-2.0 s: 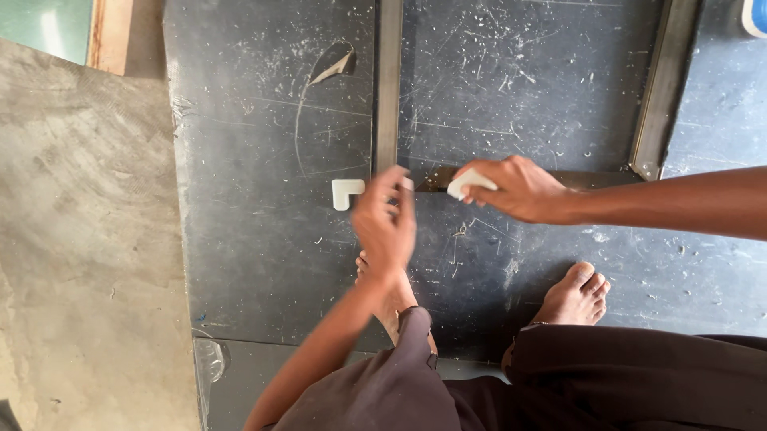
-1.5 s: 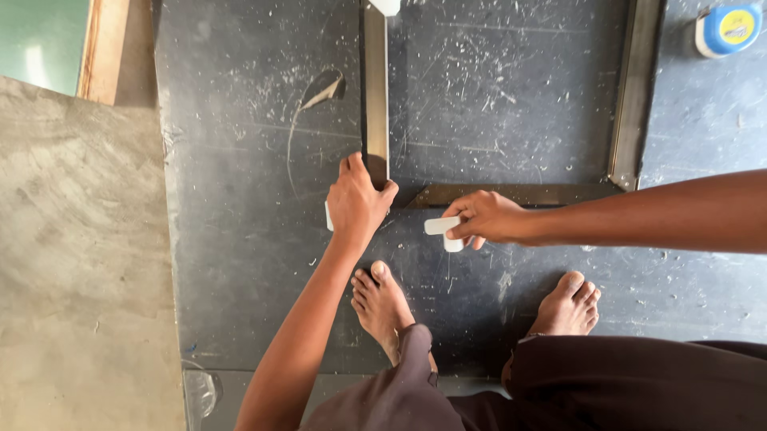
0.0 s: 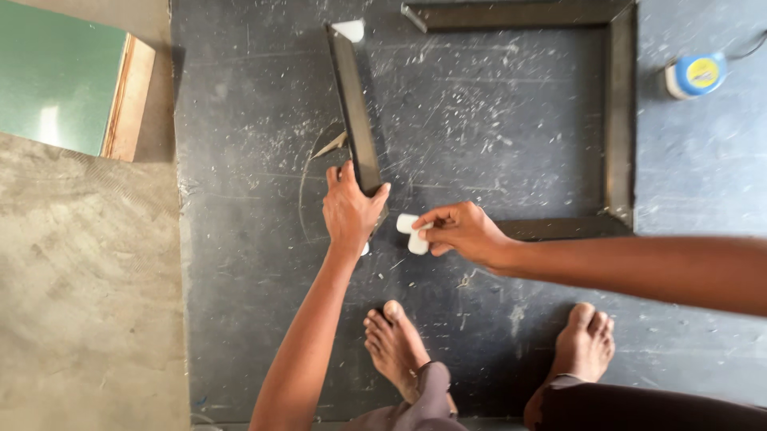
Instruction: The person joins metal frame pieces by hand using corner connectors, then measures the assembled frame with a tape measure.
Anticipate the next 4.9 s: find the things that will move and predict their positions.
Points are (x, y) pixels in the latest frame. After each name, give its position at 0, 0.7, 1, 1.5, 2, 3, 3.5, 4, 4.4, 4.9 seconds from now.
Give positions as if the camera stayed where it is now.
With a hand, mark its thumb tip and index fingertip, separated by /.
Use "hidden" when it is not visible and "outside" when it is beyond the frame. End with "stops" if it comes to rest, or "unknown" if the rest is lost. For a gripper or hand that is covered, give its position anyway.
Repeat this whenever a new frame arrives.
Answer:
bronze mitred metal frame bar: (356, 117) (362, 108) (367, 110) (367, 113) (363, 110) (397, 83) (413, 76) stops
bronze mitred metal frame bar: (518, 16) hidden hidden hidden hidden outside outside outside outside outside
white L-shaped corner connector: (413, 231) (407, 211) (410, 214) (396, 209) (387, 214) (402, 202) (429, 196) (429, 196) (428, 196) (422, 198)
white L-shaped corner connector: (350, 30) hidden hidden hidden hidden outside outside stops
left hand: (387, 186)/(350, 162) (392, 167)/(352, 145) (398, 166)/(369, 162) (389, 161)/(363, 154) (386, 165)/(356, 155) (409, 34)/outside (419, 25)/outside stops
right hand: (423, 234)/(414, 228) (407, 220)/(414, 215) (406, 219)/(409, 217) (383, 213)/(377, 245) (394, 207)/(401, 194) outside outside stops

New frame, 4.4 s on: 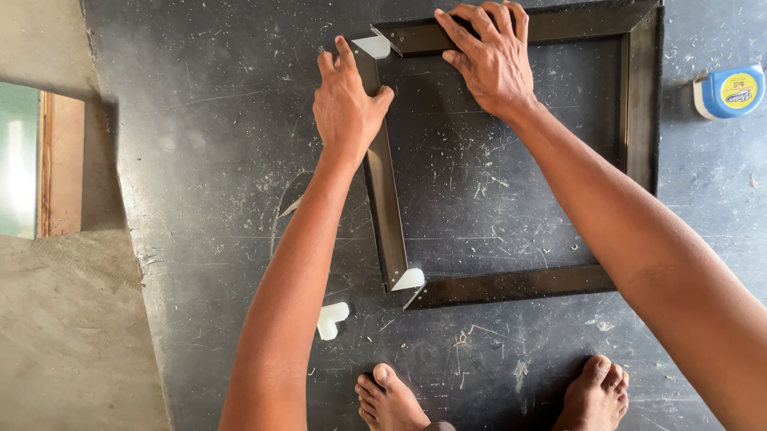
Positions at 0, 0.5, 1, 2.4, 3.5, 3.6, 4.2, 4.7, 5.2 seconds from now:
bronze mitred metal frame bar: (379, 170) (376, 171) (388, 163) (403, 195) (408, 208) (408, 207) (409, 207) (412, 202) (442, 193)
bronze mitred metal frame bar: (527, 285) (527, 285) (527, 285) (527, 285) (540, 274) (541, 274) (522, 266) (524, 271) (511, 271)
left hand: (384, 90)/(334, 36) (383, 93)/(339, 37) (398, 83)/(353, 38) (425, 263)/(383, 227) (418, 270)/(381, 227) (417, 271)/(381, 227) (400, 260)/(383, 226) (419, 287)/(383, 227) (357, 349)/(335, 317)
right hand: (446, 57)/(441, 16) (445, 55)/(440, 15) (444, 59)/(440, 18) (457, 143)/(471, 118) (463, 318)/(453, 279) (462, 317)/(452, 279) (448, 309)/(437, 274) (439, 305)/(440, 270) (640, 368)/(590, 331)

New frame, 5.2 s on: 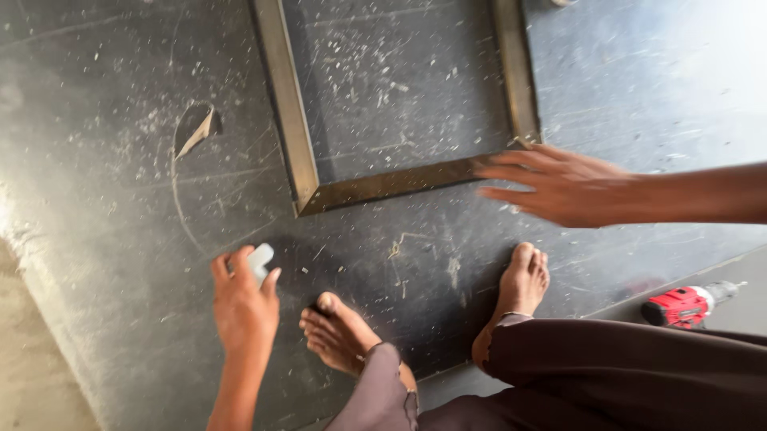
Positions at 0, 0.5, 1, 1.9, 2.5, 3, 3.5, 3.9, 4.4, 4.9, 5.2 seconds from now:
bronze mitred metal frame bar: (513, 50) (513, 50) (513, 50) (513, 50) (513, 50) (513, 50) (513, 50) (513, 50) (513, 50) (506, 36) (507, 36)
white L-shaped corner connector: (259, 261) (538, 255) (574, 157) (563, 149) (568, 148) (570, 150) (553, 135) (581, 139) (551, 140) (563, 144) (566, 154)
left hand: (279, 276)/(245, 249) (522, 239)/(570, 173) (519, 169)/(520, 125) (510, 175)/(513, 139) (515, 177)/(513, 136) (504, 178)/(503, 141) (505, 177)/(505, 141) (505, 176)/(504, 141) (521, 99)/(560, 77) (521, 99)/(519, 103) (520, 100)/(521, 103)
right hand: (523, 208)/(479, 191) (514, 227)/(496, 214) (568, 168)/(573, 154) (563, 153)/(568, 140) (570, 164)/(558, 152) (564, 150)/(567, 143) (553, 140)/(557, 130) (559, 145)/(570, 127) (550, 154)/(554, 149) (551, 166)/(570, 141) (556, 169)/(575, 139)

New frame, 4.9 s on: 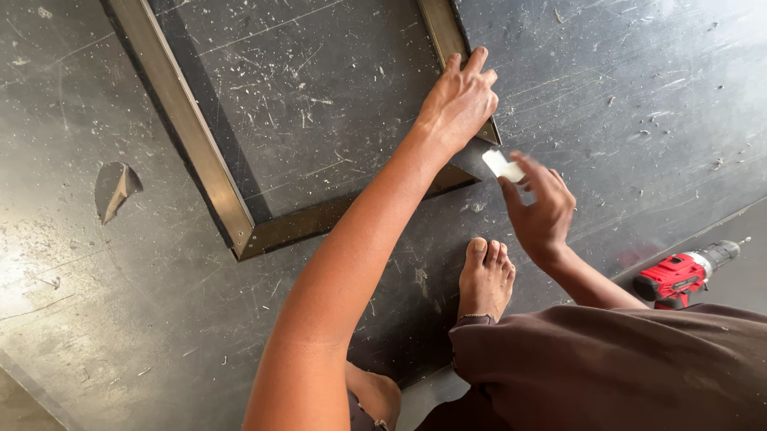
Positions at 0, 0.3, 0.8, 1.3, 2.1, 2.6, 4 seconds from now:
bronze mitred metal frame bar: (345, 212) (345, 212) (345, 212) (345, 212) (345, 212) (345, 212) (356, 200)
white L-shaped corner connector: (503, 166) (508, 179) (487, 162) (482, 162) (482, 159) (478, 150) (466, 144)
left hand: (468, 104)/(467, 108) (469, 104)/(470, 108) (471, 105)/(471, 106) (470, 103)/(471, 104) (467, 104)/(474, 104) (464, 103)/(474, 102) (470, 177)/(438, 125)
right hand: (502, 178)/(519, 151) (507, 181)/(524, 150) (507, 161)/(497, 158) (498, 165)/(493, 157) (501, 162)/(492, 158) (497, 161)/(512, 148) (480, 135)/(480, 103)

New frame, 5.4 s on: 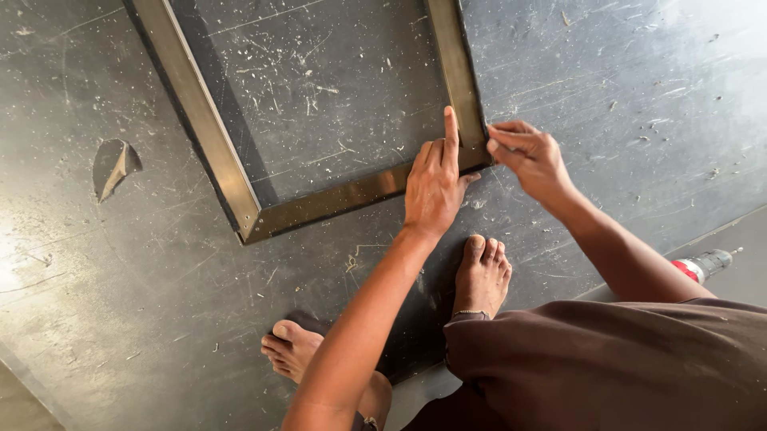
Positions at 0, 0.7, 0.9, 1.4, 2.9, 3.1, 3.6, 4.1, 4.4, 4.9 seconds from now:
bronze mitred metal frame bar: (187, 101) (187, 101) (187, 101) (187, 101) (206, 122) (197, 122) (186, 132) (187, 141) (183, 130) (196, 127)
bronze mitred metal frame bar: (367, 192) (369, 196) (367, 196) (366, 195) (376, 197) (370, 192) (359, 193) (350, 198) (346, 204) (361, 202)
bronze mitred metal frame bar: (449, 38) (447, 51) (446, 53) (449, 54) (436, 78) (436, 78) (415, 94) (417, 102) (417, 50) (439, 57)
left hand: (474, 180)/(446, 111) (479, 180)/(451, 144) (475, 181)/(452, 147) (475, 179)/(452, 147) (271, 250)/(232, 235) (262, 248)/(228, 240) (249, 240)/(224, 235) (269, 242)/(215, 228) (268, 250)/(183, 215) (273, 239)/(218, 218)
right hand: (490, 146)/(484, 129) (475, 130)/(481, 130) (477, 132)/(481, 132) (475, 134)/(480, 134) (482, 195)/(493, 107) (381, 196)/(348, 128) (246, 180)/(198, 189) (247, 185)/(195, 194) (339, 149)/(333, 81) (437, 206)/(468, 105)

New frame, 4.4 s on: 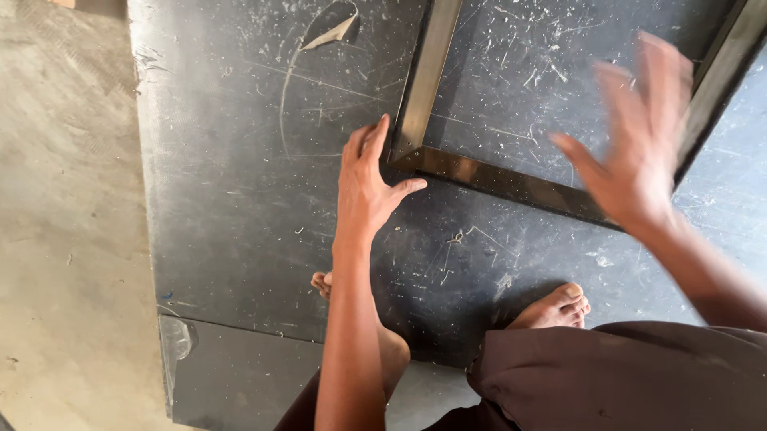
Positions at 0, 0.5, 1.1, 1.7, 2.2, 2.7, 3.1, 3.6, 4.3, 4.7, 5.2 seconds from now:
bronze mitred metal frame bar: (436, 42) (446, 45) (444, 39) (478, 18) (464, 20) (463, 31) (463, 31) (463, 31) (463, 31) (463, 31) (436, 18)
bronze mitred metal frame bar: (518, 188) (533, 195) (528, 206) (554, 195) (550, 194) (595, 199) (540, 191) (536, 191) (533, 190) (557, 178) (557, 178)
bronze mitred metal frame bar: (720, 86) (726, 105) (725, 96) (735, 101) (714, 105) (723, 110) (711, 108) (700, 110) (690, 107) (692, 85) (692, 85)
left hand: (422, 186)/(382, 115) (429, 179)/(398, 134) (429, 159)/(399, 112) (421, 187)/(413, 100) (412, 186)/(438, 102) (558, 250)/(598, 169) (658, 234)/(662, 187) (647, 238)/(649, 194) (642, 234)/(645, 194) (673, 227)/(669, 135) outside
right hand: (549, 137)/(597, 72) (578, 240)/(691, 166) (581, 242)/(677, 174) (605, 246)/(711, 173) (628, 237)/(688, 187) (657, 235)/(713, 178) (654, 163)/(742, 111) (652, 168)/(731, 117) (654, 162)/(730, 117) (676, 152)/outside outside

